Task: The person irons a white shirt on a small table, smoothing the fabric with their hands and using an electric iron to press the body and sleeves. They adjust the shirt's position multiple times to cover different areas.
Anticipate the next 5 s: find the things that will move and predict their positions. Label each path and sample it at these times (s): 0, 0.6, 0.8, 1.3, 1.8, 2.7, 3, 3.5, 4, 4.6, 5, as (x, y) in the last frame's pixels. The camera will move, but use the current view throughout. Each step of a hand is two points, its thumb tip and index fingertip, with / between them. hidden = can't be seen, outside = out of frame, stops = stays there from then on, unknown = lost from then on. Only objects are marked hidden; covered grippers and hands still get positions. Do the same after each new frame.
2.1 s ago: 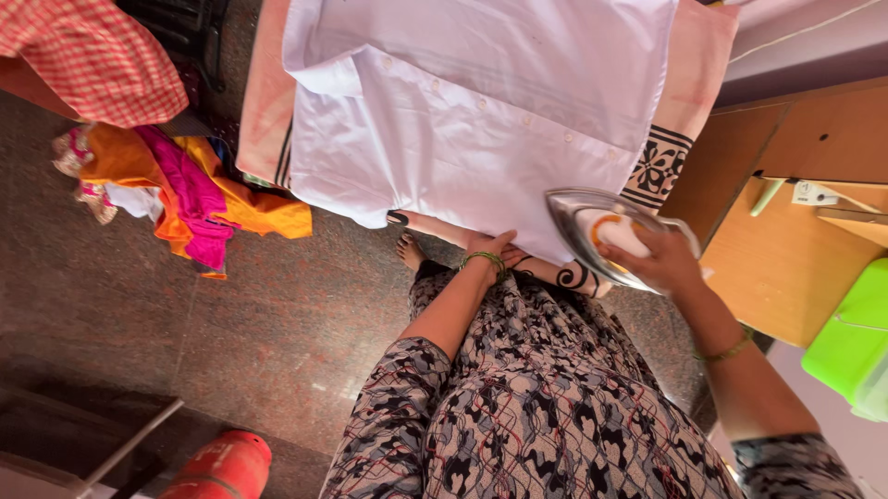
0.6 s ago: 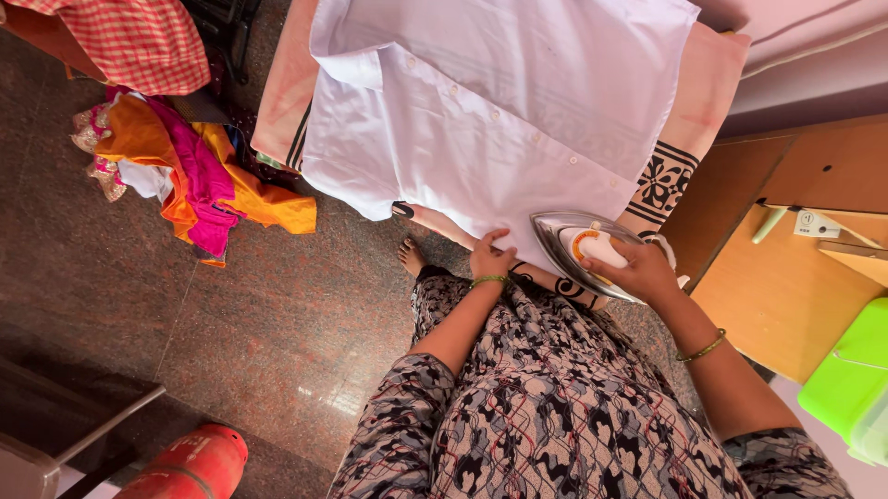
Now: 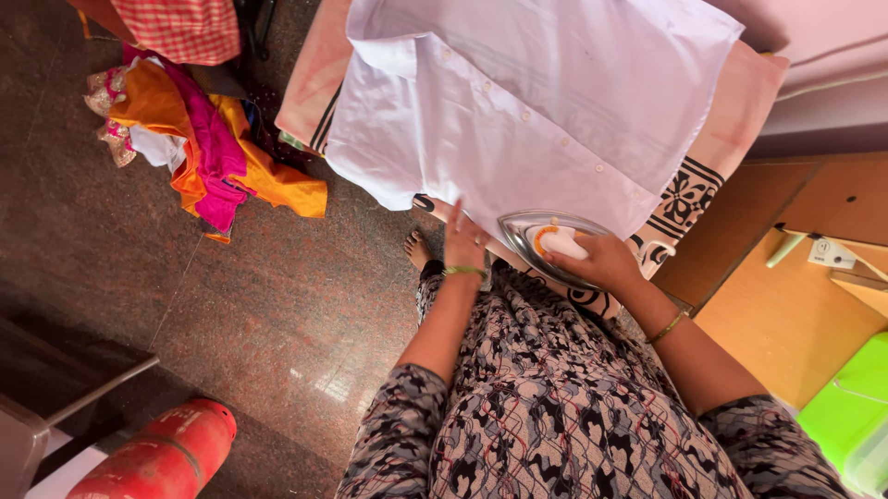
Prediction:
white and orange electric iron: (561, 248) (547, 238) (553, 247) (548, 237) (518, 241) (479, 228) (470, 225) (468, 227) (460, 219) (439, 206) (481, 226)
white button-up shirt: (524, 108) (515, 110) (518, 108) (517, 108) (509, 107) (504, 98) (499, 96) (493, 93) (495, 92) (481, 92) (482, 97)
left hand: (477, 239)/(481, 205) (409, 192)/(403, 174) (415, 194)/(403, 175) (424, 192)/(401, 175) (429, 190)/(391, 174) (416, 187)/(395, 178) (411, 185)/(392, 178) (403, 183)/(388, 178) (398, 187)/(384, 180) (407, 219)/(392, 210) (406, 219)/(410, 192)
right hand: (549, 259)/(572, 257) (542, 242)/(556, 247) (553, 263)/(562, 252) (550, 248)/(556, 239) (513, 255)/(537, 255) (471, 237)/(499, 227) (464, 237)/(497, 231) (464, 237)/(490, 224) (451, 227)/(484, 224) (427, 202)/(455, 204) (476, 235)/(507, 227)

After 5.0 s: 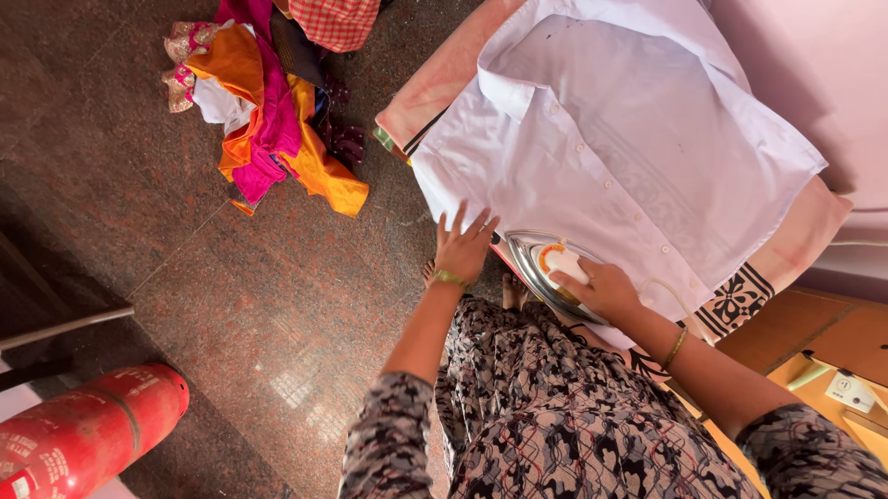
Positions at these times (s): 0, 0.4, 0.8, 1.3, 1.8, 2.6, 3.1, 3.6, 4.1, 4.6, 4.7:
white and orange electric iron: (556, 272) (543, 260) (537, 258) (516, 238) (534, 257) (531, 253) (546, 245) (555, 251) (541, 250) (528, 254) (529, 246)
white button-up shirt: (610, 159) (613, 162) (611, 159) (601, 160) (600, 148) (599, 146) (604, 143) (619, 144) (607, 129) (602, 121) (600, 118)
left hand: (478, 241)/(491, 218) (467, 229)/(484, 189) (454, 232)/(469, 191) (425, 231)/(440, 228) (410, 220)/(406, 227) (416, 243)/(414, 240) (420, 189)/(401, 174) (441, 127)/(433, 129) (429, 119)/(424, 123) stops
right hand: (554, 278)/(577, 280) (542, 270)/(562, 270) (533, 263)/(550, 263) (511, 231)/(532, 245) (530, 260)/(557, 267) (530, 255)/(547, 254) (539, 235)/(552, 245) (543, 256)/(574, 254) (543, 258)/(566, 255) (529, 263)/(547, 255) (527, 255)/(551, 253)

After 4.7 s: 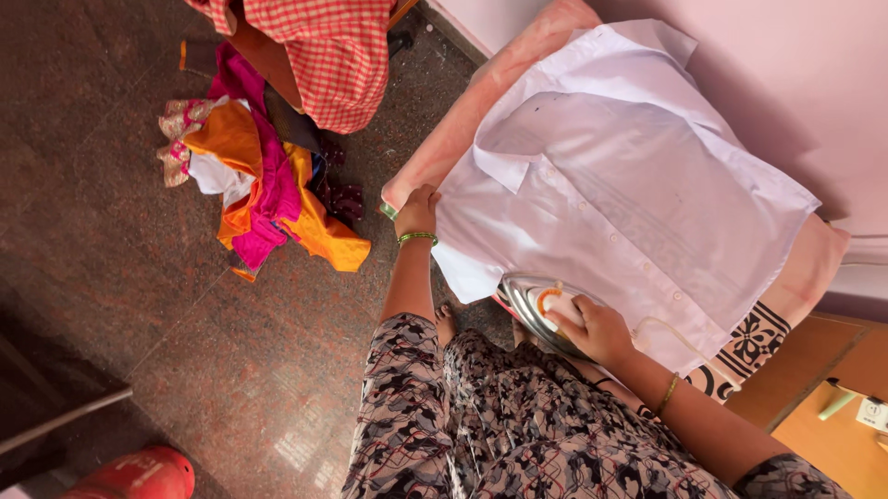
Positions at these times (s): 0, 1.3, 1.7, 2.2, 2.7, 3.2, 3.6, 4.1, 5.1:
white and orange electric iron: (551, 310) (551, 295) (527, 278) (483, 251) (456, 228) (497, 250) (468, 229) (484, 230) (508, 220)
left hand: (437, 192)/(432, 191) (451, 203)/(428, 184) (433, 210)/(424, 179) (423, 204)/(412, 173) (414, 310)/(401, 293) (392, 313)/(374, 297) (420, 324)/(403, 311) (446, 260)/(423, 235) (469, 236)/(442, 211)
right hand: (550, 321)/(572, 315) (548, 299)/(570, 295) (522, 273)/(547, 269) (472, 242)/(501, 238) (438, 215)/(468, 209) (483, 240)/(511, 236) (452, 218)/(480, 208) (467, 217)/(489, 232) (494, 202)/(513, 220)

